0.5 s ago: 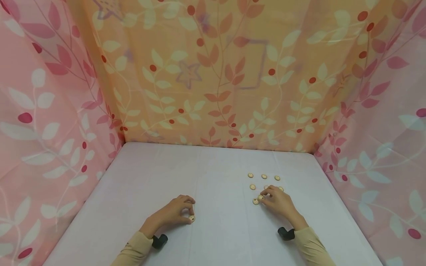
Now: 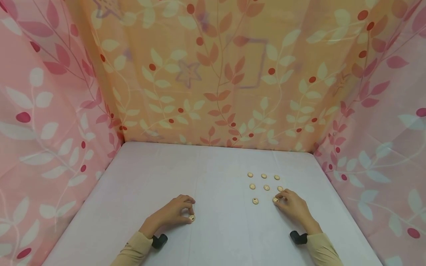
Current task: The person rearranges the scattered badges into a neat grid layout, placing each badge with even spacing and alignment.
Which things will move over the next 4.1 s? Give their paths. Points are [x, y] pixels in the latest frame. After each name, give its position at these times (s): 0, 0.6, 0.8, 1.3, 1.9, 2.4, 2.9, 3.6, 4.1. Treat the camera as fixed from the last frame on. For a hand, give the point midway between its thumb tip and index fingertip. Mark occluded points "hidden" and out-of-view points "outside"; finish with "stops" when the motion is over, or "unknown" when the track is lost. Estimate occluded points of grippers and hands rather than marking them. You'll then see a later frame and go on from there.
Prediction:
small round cream badge: [192, 218] [196, 217] [201, 215] [221, 210] [239, 206] [253, 204] [262, 201] [271, 201] [270, 201]
small round cream badge: [276, 200] [285, 201] stops
left hand: [190, 221] [194, 220] [200, 218] [220, 212] [238, 209] [253, 206] [262, 203] [271, 202] [271, 201]
right hand: [276, 202] [285, 204] stops

